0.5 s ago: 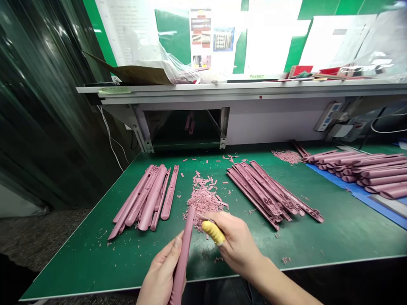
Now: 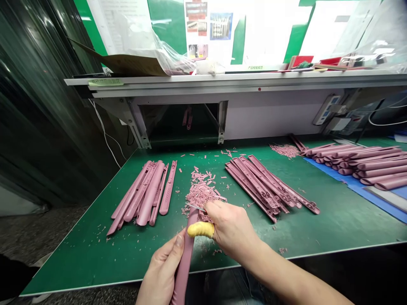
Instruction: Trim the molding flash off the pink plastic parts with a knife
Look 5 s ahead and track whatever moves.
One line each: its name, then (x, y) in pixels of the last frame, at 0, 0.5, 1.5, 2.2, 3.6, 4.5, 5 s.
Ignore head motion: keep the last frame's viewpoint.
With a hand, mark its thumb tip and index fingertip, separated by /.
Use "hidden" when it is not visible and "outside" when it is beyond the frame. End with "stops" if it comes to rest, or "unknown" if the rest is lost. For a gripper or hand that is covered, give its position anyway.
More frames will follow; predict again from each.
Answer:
red-handled trimming knife: (202, 211) hidden hidden (184, 243) (229, 261) (202, 262) (203, 251)
long pink plastic shell: (174, 252) (167, 251) (167, 261) (175, 260) (141, 252) (128, 240) (147, 257)
right hand: (192, 228)/(211, 224) (196, 274)/(199, 253) outside (191, 248)/(197, 254) (199, 275)/(203, 281) (205, 258)/(213, 265) (202, 261)/(207, 250)

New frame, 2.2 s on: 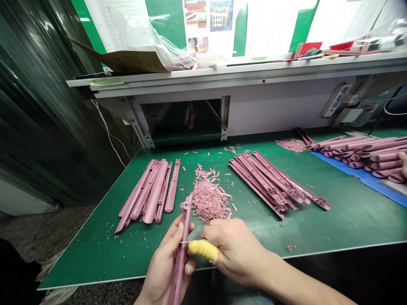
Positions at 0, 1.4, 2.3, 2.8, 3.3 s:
red-handled trimming knife: (189, 242) (236, 261) (209, 261) (209, 250) (208, 242)
long pink plastic shell: (181, 258) (147, 251) (134, 240) (153, 256) (170, 271)
left hand: (182, 224)/(188, 218) (181, 256)/(179, 234) (166, 267)/(194, 249) unknown
right hand: (197, 247)/(204, 252) (207, 274)/(210, 280) (212, 258)/(220, 264) (209, 261)/(213, 249) (201, 250)/(202, 250)

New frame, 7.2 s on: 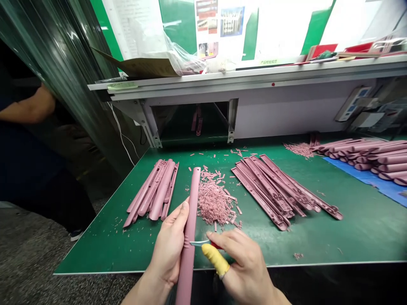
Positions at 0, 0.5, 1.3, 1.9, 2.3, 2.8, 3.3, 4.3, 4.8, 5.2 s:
red-handled trimming knife: (207, 243) (223, 196) (220, 205) (220, 205) (220, 204) (220, 207) (219, 228) (219, 274) (229, 238) (211, 249)
long pink plastic shell: (189, 237) (206, 239) (203, 254) (181, 238) (203, 241) (202, 245) (191, 244) (121, 204) (156, 247) (155, 209)
left hand: (192, 203)/(195, 200) (209, 219)/(212, 217) (208, 235)/(207, 223) (187, 191)/(188, 186) (201, 230)/(206, 216) (199, 235)/(203, 219) (190, 221)/(190, 206) (108, 201)/(122, 179) (185, 256)/(207, 235) (176, 242)/(207, 237)
right hand: (212, 248)/(208, 235) (229, 201)/(227, 193) (212, 216)/(228, 216) outside (212, 208)/(221, 224) (213, 214)/(223, 233) (222, 223)/(214, 221) (199, 289)/(200, 264) (230, 248)/(223, 246) (204, 260)/(222, 254)

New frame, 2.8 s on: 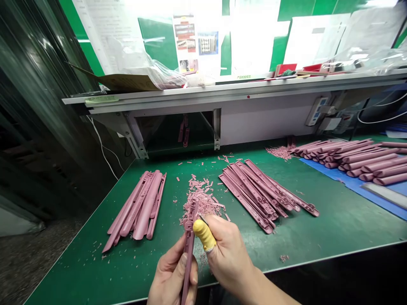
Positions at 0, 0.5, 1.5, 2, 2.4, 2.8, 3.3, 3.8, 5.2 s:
red-handled trimming knife: (203, 219) (204, 242) (205, 293) (213, 252) (196, 266) (204, 266) (199, 258) (224, 216) hidden
long pink plastic shell: (188, 263) (176, 263) (93, 231) (135, 274) (133, 230) (109, 274) (144, 262) (167, 255) (168, 239)
left hand: (184, 252)/(189, 234) (174, 238)/(175, 221) (75, 230)/(93, 202) (169, 279)/(191, 251) (156, 265)/(190, 254) (153, 285)/(177, 257) unknown
right hand: (196, 228)/(208, 247) (207, 236)/(199, 234) outside/(185, 285) (213, 263)/(207, 262) (188, 280)/(208, 269) (202, 272)/(212, 276) (199, 254)/(207, 263) (211, 236)/(209, 242) unknown

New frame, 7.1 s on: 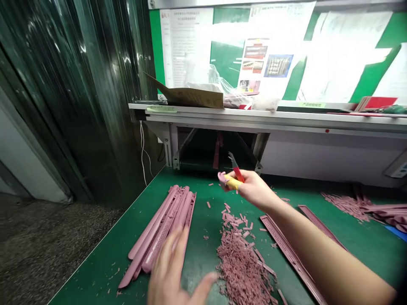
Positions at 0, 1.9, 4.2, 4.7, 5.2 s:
red-handled trimming knife: (237, 169) (247, 281) hidden hidden outside
long pink plastic shell: (223, 178) (204, 261) (209, 261) stops
long pink plastic shell: (217, 154) (197, 222) hidden hidden outside
left hand: (218, 260)/(189, 219) (219, 210)/(218, 214) unknown
right hand: (223, 178)/(224, 184) (220, 287)/(225, 270) outside unknown

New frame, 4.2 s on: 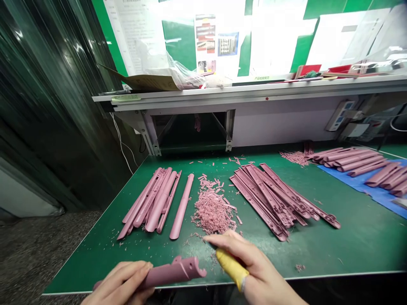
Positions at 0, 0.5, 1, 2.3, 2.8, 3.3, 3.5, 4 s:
red-handled trimming knife: hidden hidden (210, 233) hidden (208, 231) (215, 225) (230, 205) (215, 221)
long pink plastic shell: hidden hidden (175, 269) (180, 260) (195, 261) (201, 260) (196, 271) (197, 280)
right hand: (220, 261)/(204, 244) (219, 278)/(200, 259) (216, 243)/(207, 245) unknown

